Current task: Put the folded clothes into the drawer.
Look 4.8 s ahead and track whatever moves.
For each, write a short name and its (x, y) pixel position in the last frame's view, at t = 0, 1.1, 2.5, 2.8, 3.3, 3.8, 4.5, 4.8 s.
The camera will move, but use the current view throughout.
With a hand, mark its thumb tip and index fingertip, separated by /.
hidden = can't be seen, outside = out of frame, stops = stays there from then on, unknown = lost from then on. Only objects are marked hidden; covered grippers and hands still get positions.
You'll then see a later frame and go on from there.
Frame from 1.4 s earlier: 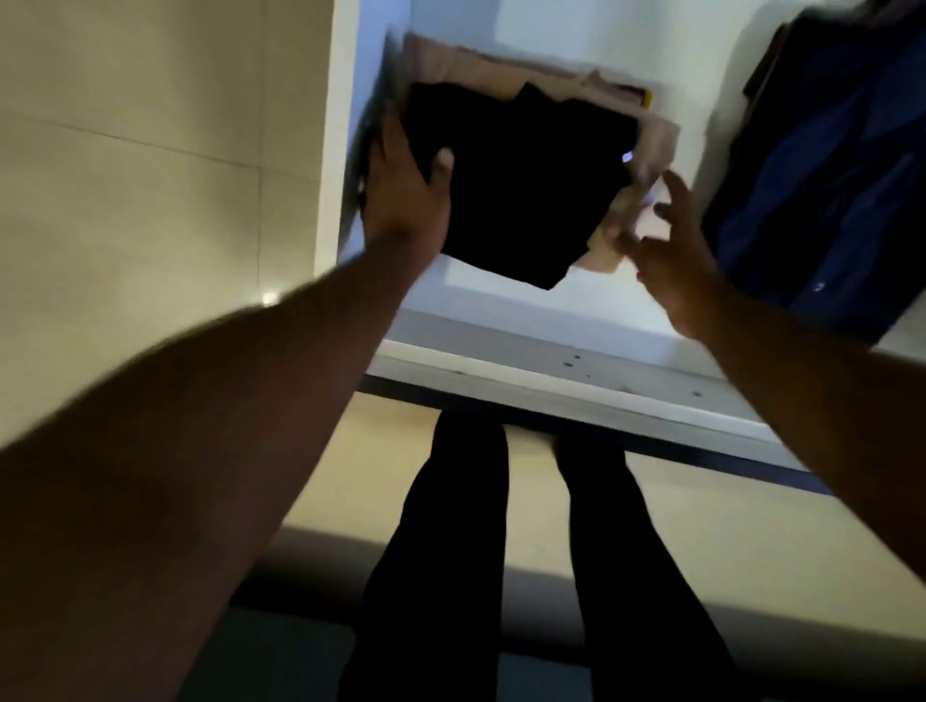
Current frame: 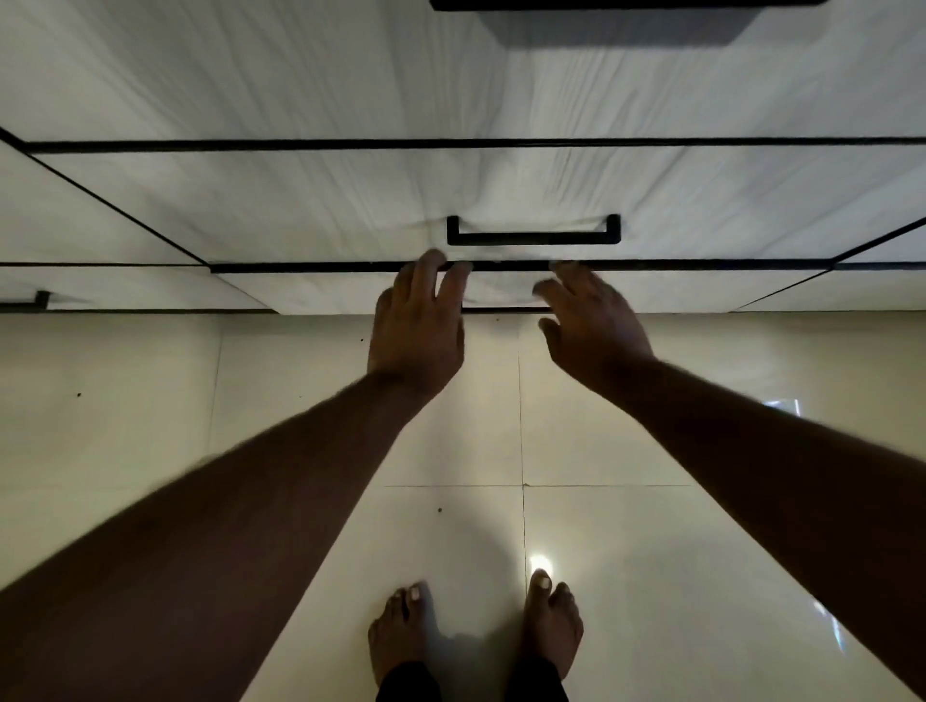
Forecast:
white drawer with black handle: (521, 203) (542, 500) outside stops
folded black and navy clothes stack: hidden hidden hidden hidden hidden hidden (744, 444) (877, 472)
left hand: (450, 317)/(457, 257) outside unknown
right hand: (549, 319)/(538, 283) outside unknown

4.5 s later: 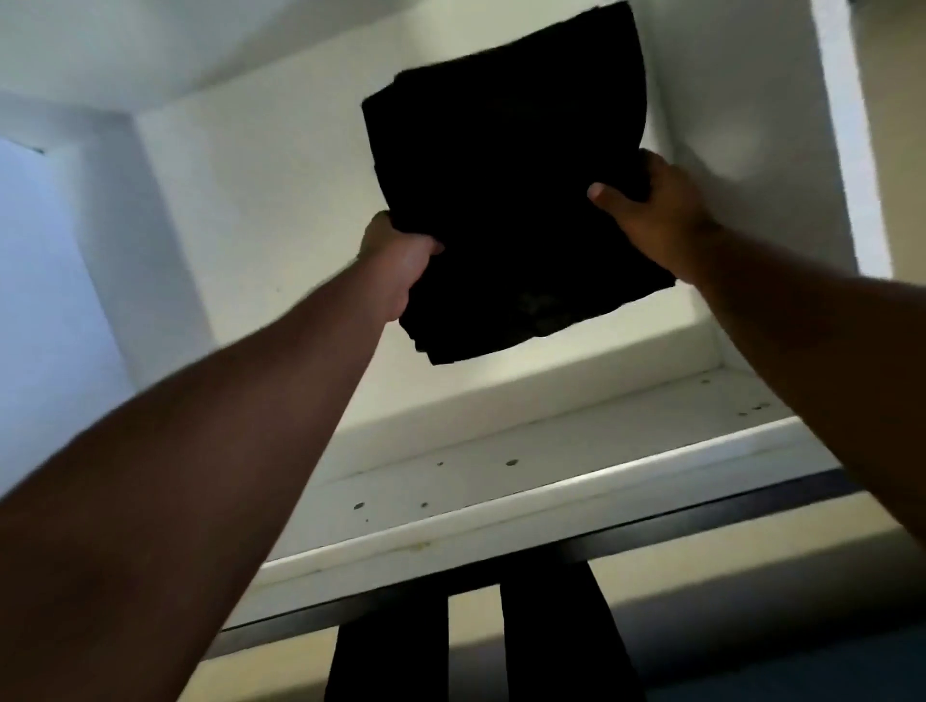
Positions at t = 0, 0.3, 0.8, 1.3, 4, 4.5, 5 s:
folded black and navy clothes stack: (514, 188) (579, 161) (737, 328) stops
folded dark trousers stack: hidden hidden hidden outside hidden outside (173, 327)
left hand: (445, 248)/(437, 233) (531, 253)/(515, 182) outside outside unknown
right hand: (586, 180)/(608, 175) (654, 201)/(665, 150) outside outside outside (171, 293)/(214, 240) (328, 301)/(340, 268)

